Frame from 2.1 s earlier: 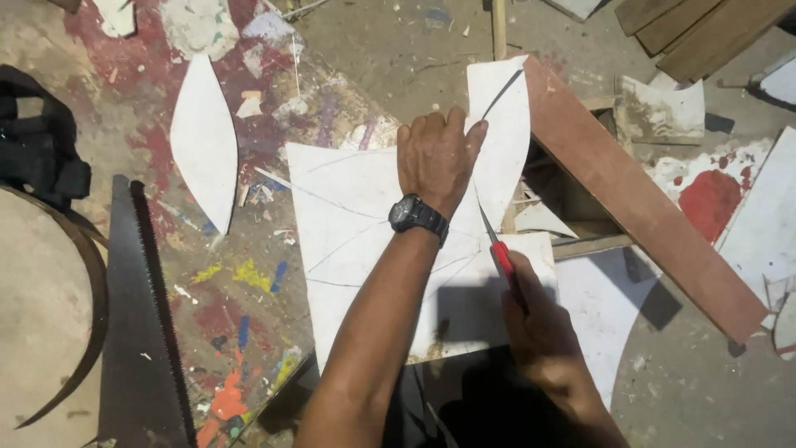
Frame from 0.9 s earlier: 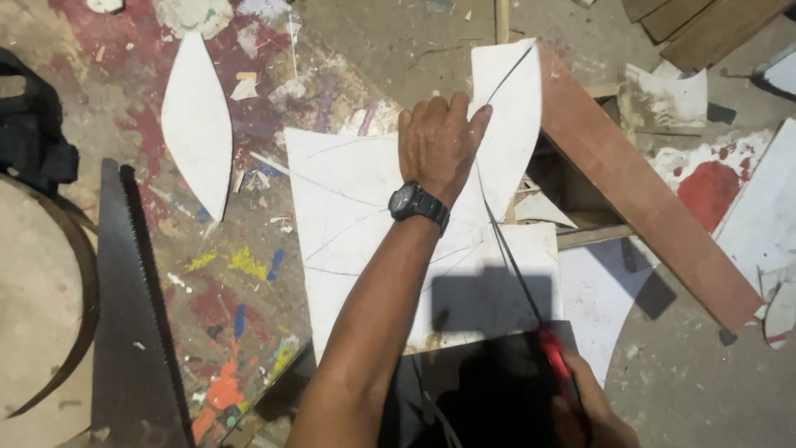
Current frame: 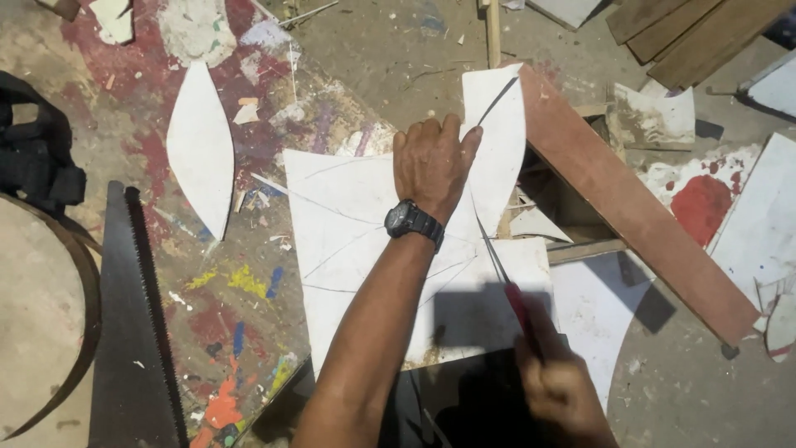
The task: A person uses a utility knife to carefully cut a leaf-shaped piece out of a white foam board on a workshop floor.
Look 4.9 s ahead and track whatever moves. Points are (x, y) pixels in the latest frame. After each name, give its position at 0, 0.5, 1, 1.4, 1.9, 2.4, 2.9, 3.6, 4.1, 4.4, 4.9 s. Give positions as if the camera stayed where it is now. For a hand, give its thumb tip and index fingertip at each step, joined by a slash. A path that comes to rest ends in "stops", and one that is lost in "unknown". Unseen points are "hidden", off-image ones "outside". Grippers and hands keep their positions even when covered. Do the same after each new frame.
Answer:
red-handled keyhole saw: (510, 286) (570, 336) (556, 344) (552, 351) (559, 355) (565, 357) (572, 351) (503, 255) (543, 328) (525, 295) (543, 331)
left hand: (477, 134)/(454, 135) (479, 130)/(456, 133) (477, 127)/(456, 135) (481, 124)/(456, 132) (482, 129)/(460, 131) (485, 115)/(464, 132) (488, 118)/(465, 122) (487, 122)/(464, 114) (487, 122)/(463, 103) (488, 121)/(464, 97) (487, 123)/(463, 104)
right hand: (521, 342)/(520, 292) (621, 409)/(611, 395) (574, 445)/(588, 400) (576, 444)/(591, 409) (599, 419)/(599, 410) (597, 440)/(606, 413) (603, 436)/(616, 410) (513, 302)/(511, 259) (570, 428)/(573, 364) (541, 365)/(538, 304) (571, 417)/(568, 363)

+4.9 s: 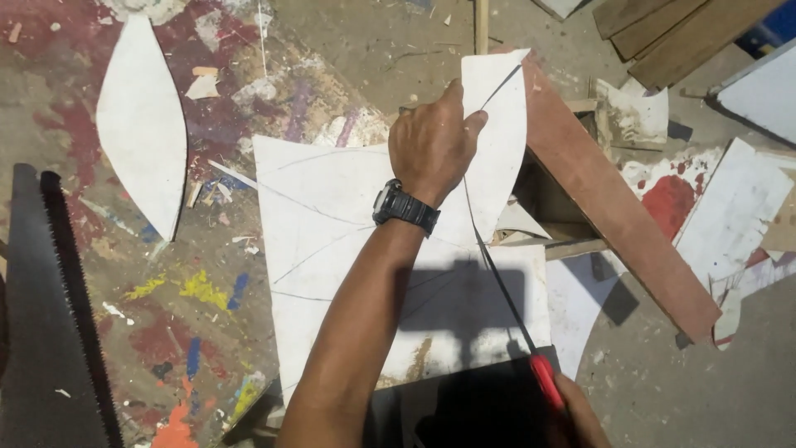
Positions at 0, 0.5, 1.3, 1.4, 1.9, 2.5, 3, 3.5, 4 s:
red-handled keyhole saw: (527, 339) (507, 293) (548, 348) (551, 352) (695, 251) (532, 135) (630, 227) (657, 302) (604, 344)
white board with traced outlines: (398, 260) (401, 256) (399, 262) (401, 263) (400, 260) (403, 262) (405, 270) (329, 308) (375, 284)
white leaf-shaped cutout with orange tip: (498, 152) (499, 152) (491, 164) (490, 165) (487, 163) (488, 166) (642, 141) (665, 172) (617, 246)
left hand: (482, 115)/(456, 92) (484, 119)/(459, 95) (481, 119)/(461, 105) (481, 118)/(461, 105) (477, 114)/(459, 101) (483, 113)/(465, 103) (476, 103)/(458, 103) (397, 169)/(388, 131) (504, 332)/(502, 325)
right hand: (554, 429)/(552, 373) (526, 375)/(520, 315) unknown

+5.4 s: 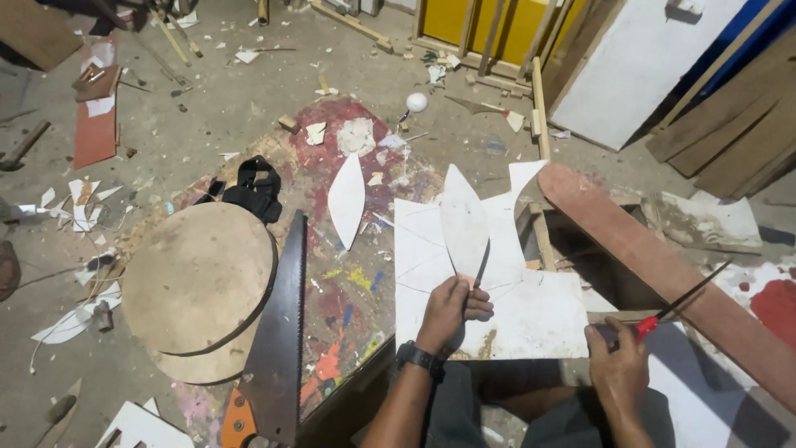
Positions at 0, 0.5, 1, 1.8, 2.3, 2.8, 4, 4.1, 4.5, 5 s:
red-handled keyhole saw: (659, 316) (611, 322) (605, 333) (584, 389) outside (723, 399) (576, 262) (574, 264) (587, 270) (586, 268)
white board with traced outlines: (479, 281) (490, 284) (480, 290) (468, 319) (459, 306) (432, 287) (439, 287) (442, 289) (447, 286) (458, 289)
white leaf-shaped cutout with orange tip: (465, 224) (432, 218) (316, 182) stops
left hand: (467, 280)/(479, 288) (435, 259)/(453, 273) (383, 292)/(380, 283) (420, 368)/(427, 360) (401, 314)/(406, 308) (356, 285)/(343, 261) (373, 281)/(368, 263) (370, 281)/(373, 272) (365, 239)/(365, 235) (476, 205)/(476, 201)
right hand: (591, 331)/(606, 320) (588, 339)/(595, 334) (578, 354)/(587, 347) (555, 420)/(565, 399) outside (674, 437)/(682, 413) (572, 299)/(564, 286) (571, 301)/(565, 291) (583, 318)/(581, 303) (582, 316)/(575, 303)

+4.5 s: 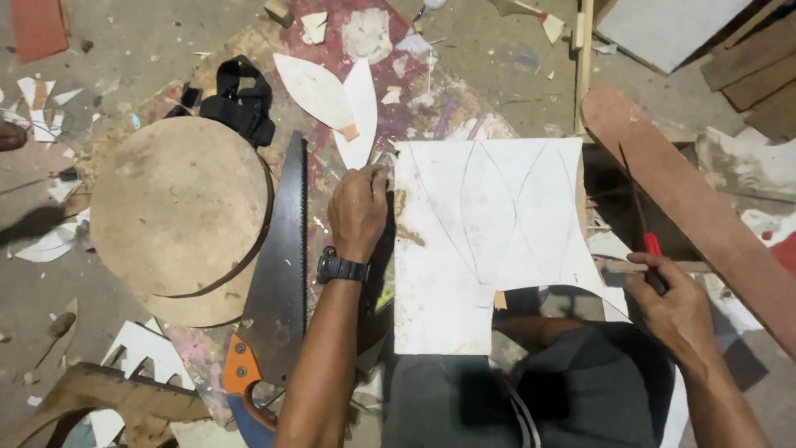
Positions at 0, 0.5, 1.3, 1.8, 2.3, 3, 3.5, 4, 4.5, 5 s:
red-handled keyhole saw: (645, 229) (649, 227) (617, 238) (630, 255) (642, 267) (633, 254) (651, 247) (590, 194) (572, 188) (577, 188)
white board with traced outlines: (476, 239) (486, 240) (448, 250) (460, 260) (464, 262) (462, 236) (453, 244) (448, 246) (451, 224) (454, 221)
left hand: (381, 178)/(380, 171) (522, 141)/(522, 135) (508, 146)/(497, 147) (532, 156)/(526, 156) (531, 164)/(523, 165) (545, 144)/(542, 141) (521, 149)/(516, 154) (520, 145)/(513, 154) (533, 129)/(526, 136) (534, 127)/(527, 136)
right hand: (631, 283)/(629, 265) (634, 283)/(625, 266) (605, 286)/(598, 270) (620, 309)/(615, 295) (624, 313)/(621, 303) (615, 305)/(617, 290) (635, 325)/(672, 288) (600, 251)/(611, 218) (584, 239)/(591, 209) (591, 241)/(594, 213)

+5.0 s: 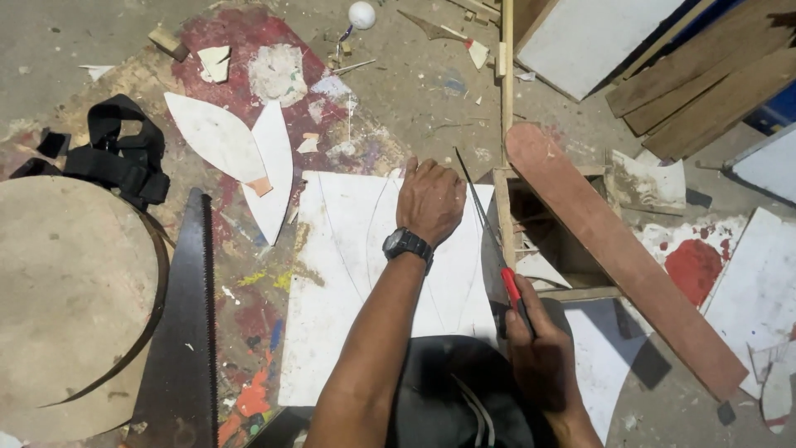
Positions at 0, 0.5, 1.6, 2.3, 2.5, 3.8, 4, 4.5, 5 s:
red-handled keyhole saw: (501, 255) (502, 257) (499, 259) (492, 241) (481, 222) (466, 192) (491, 180) (501, 255) (499, 256)
left hand: (458, 184)/(453, 191) (457, 186)/(452, 195) (452, 186)/(449, 198) (457, 186)/(451, 194) (457, 186)/(451, 193) (452, 182)/(450, 192) (457, 180)/(450, 195) (447, 183)/(452, 190) (441, 186)/(450, 192)
right hand: (516, 316)/(519, 278) (520, 314)/(522, 280) (520, 319)/(517, 283) (511, 295)/(508, 260) (497, 279)/(493, 241) (479, 234)/(479, 201) (501, 233)/(506, 197) (522, 331)/(522, 275) (515, 312)/(510, 271)

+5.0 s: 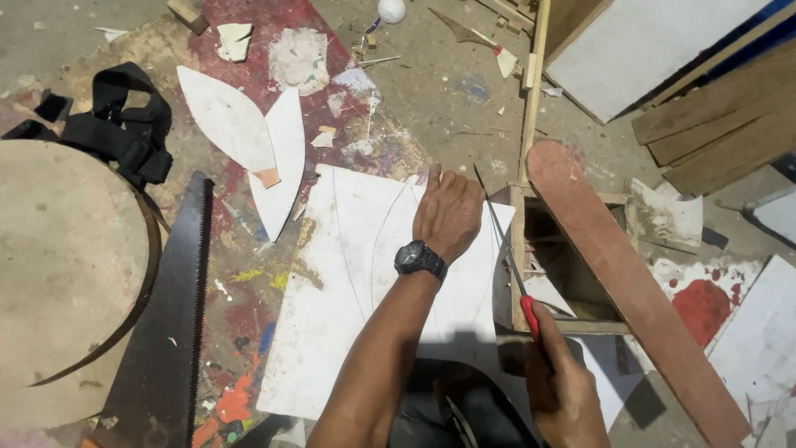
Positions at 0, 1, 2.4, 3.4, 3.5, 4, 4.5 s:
red-handled keyhole saw: (519, 279) (500, 239) (519, 220) (524, 300) (526, 301) (503, 250) (532, 323)
left hand: (464, 195)/(472, 202) (484, 191)/(471, 204) (475, 191)/(471, 202) (466, 194)/(471, 202) stops
right hand: (530, 342)/(529, 296) (510, 291)/(512, 251) (531, 281)/(540, 240) (540, 371)/(543, 323) (536, 377)/(545, 327) (513, 307)/(514, 263) (547, 397)/(545, 345)

